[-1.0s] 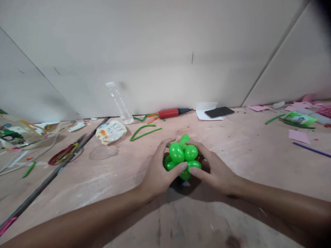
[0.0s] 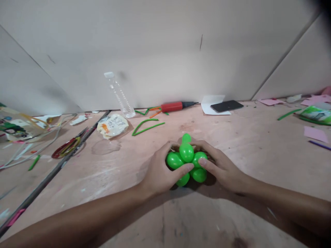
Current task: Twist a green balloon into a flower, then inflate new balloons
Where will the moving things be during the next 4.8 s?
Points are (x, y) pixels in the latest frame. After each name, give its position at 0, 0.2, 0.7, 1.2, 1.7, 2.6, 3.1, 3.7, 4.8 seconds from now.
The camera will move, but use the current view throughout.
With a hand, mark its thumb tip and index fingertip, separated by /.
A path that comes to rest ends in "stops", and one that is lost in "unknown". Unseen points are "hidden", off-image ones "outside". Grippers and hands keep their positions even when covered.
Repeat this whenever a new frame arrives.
green balloon flower: (187, 162) (186, 160) (185, 159) (189, 164) (182, 160) (182, 161) (182, 161) (183, 161) (185, 143)
left hand: (192, 164)/(185, 152) (189, 157)/(183, 150) (190, 159)/(182, 149) (193, 165)/(188, 152) (172, 149)/(178, 141) (178, 160)/(176, 142) (173, 154)/(177, 142) (189, 167)/(180, 142) (178, 145)/(175, 132)
right hand: (197, 160)/(187, 145) (193, 171)/(189, 143) (194, 167)/(188, 143) (198, 163)/(194, 158) (195, 170)/(190, 155) (195, 162)/(191, 152) (191, 171)/(190, 155) (192, 168)/(191, 158) (203, 151)/(205, 139)

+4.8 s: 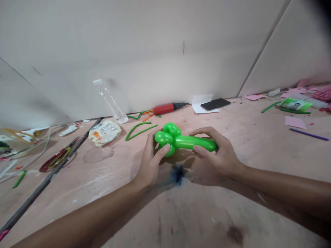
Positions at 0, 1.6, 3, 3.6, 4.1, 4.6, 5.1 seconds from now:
green balloon flower: (176, 141) (181, 142) (183, 163) (183, 160) (180, 162) (182, 157) (185, 158)
left hand: (169, 144)/(166, 132) (168, 146)/(173, 146) (177, 157)/(177, 158) (184, 164)/(178, 143) (184, 162)/(179, 152) (178, 160)/(175, 143) (182, 164)/(182, 148)
right hand: (194, 147)/(194, 135) (193, 159)/(189, 128) (198, 186)/(190, 138) (193, 171)/(183, 144) (193, 169)/(180, 143) (193, 160)/(184, 137) (191, 154)/(183, 142)

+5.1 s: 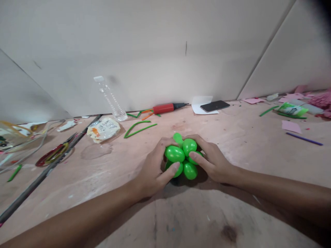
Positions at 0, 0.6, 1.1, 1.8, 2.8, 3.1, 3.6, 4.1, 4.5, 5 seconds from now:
green balloon flower: (183, 158) (183, 157) (180, 149) (179, 157) (178, 149) (178, 148) (178, 157) (177, 157) (180, 143) (181, 149)
left hand: (179, 163)/(180, 148) (178, 160)/(179, 147) (177, 158)/(170, 142) (181, 159)/(175, 141) (177, 154)/(176, 135) (179, 155)/(174, 134) (182, 165)/(179, 142) (180, 159)/(177, 140) (173, 156)/(170, 131) (171, 151)/(173, 138)
right hand: (189, 154)/(182, 142) (192, 151)/(183, 138) (188, 155)/(184, 135) (187, 162)/(178, 138) (184, 158)/(182, 151) (185, 155)/(180, 148) (185, 171)/(184, 151) (183, 170)/(185, 153) (192, 141)/(186, 138) (190, 151)/(185, 136)

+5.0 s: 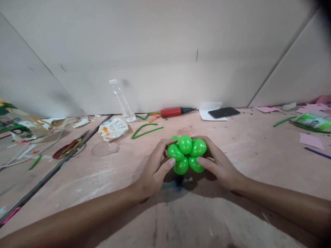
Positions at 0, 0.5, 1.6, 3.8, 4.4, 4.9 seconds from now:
green balloon flower: (187, 154) (195, 161) (188, 152) (188, 155) (172, 139) (176, 141)
black smartphone: (224, 112) (224, 112) (224, 112) (210, 126) (203, 159) (201, 156)
left hand: (176, 156)/(179, 143) (184, 170)/(189, 151) (183, 156)/(180, 145) (183, 158)/(182, 145) (165, 143)/(165, 136) (170, 145)/(168, 137)
right hand: (196, 157)/(192, 142) (193, 161)/(194, 145) (193, 163)/(193, 135) (212, 134)/(215, 120) (216, 154)/(193, 144) (212, 157)/(189, 134)

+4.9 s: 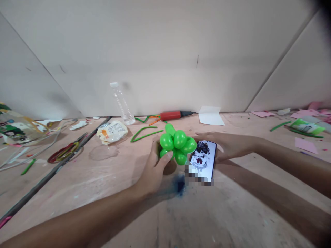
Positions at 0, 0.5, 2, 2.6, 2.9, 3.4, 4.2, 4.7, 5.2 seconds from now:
green balloon flower: (177, 145) (178, 147) (190, 160) (188, 165) (188, 166) (187, 165) (188, 166) (187, 168) (186, 170)
black smartphone: (202, 161) (202, 152) (216, 120) (216, 120) (216, 120) (216, 120) (216, 121) (216, 122) (204, 143)
left hand: (171, 150)/(170, 141) (172, 151)/(171, 141) (188, 165)/(184, 151) (186, 165)/(182, 154) (186, 165)/(181, 159) (185, 166)/(181, 152) (186, 166)/(182, 153) unknown
right hand: (213, 161)/(190, 138) (208, 162)/(194, 144) (191, 161)/(190, 146) (189, 168)/(188, 150) (189, 167)/(188, 151) (202, 138)/(198, 136) unknown

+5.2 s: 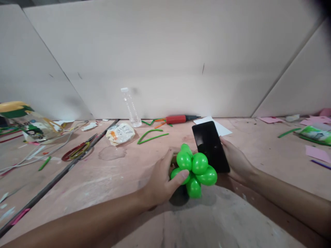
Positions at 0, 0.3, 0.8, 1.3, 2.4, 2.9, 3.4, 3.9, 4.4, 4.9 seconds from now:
green balloon flower: (193, 173) (191, 173) (192, 181) (193, 184) (197, 188) stops
black smartphone: (211, 147) (212, 149) (213, 152) (211, 154) (210, 157) (209, 153) (208, 149) (217, 137) (223, 128) (218, 126)
left hand: (189, 171)/(185, 160) (188, 169)/(187, 158) (190, 177)/(187, 168) (191, 186)/(192, 170) (187, 170)/(191, 145) (185, 170)/(191, 151) (195, 202)/(203, 164) (193, 194)/(203, 167) (193, 193)/(203, 169) (194, 191)/(204, 168)
right hand: (217, 135)/(202, 142) (215, 138)/(202, 142) (218, 138)/(201, 150) (214, 143)/(199, 152) (209, 144)/(194, 155) (209, 158)/(198, 141) (210, 156)/(200, 140) (222, 130)/(209, 133) (219, 124)/(215, 127) (216, 127)/(211, 120)

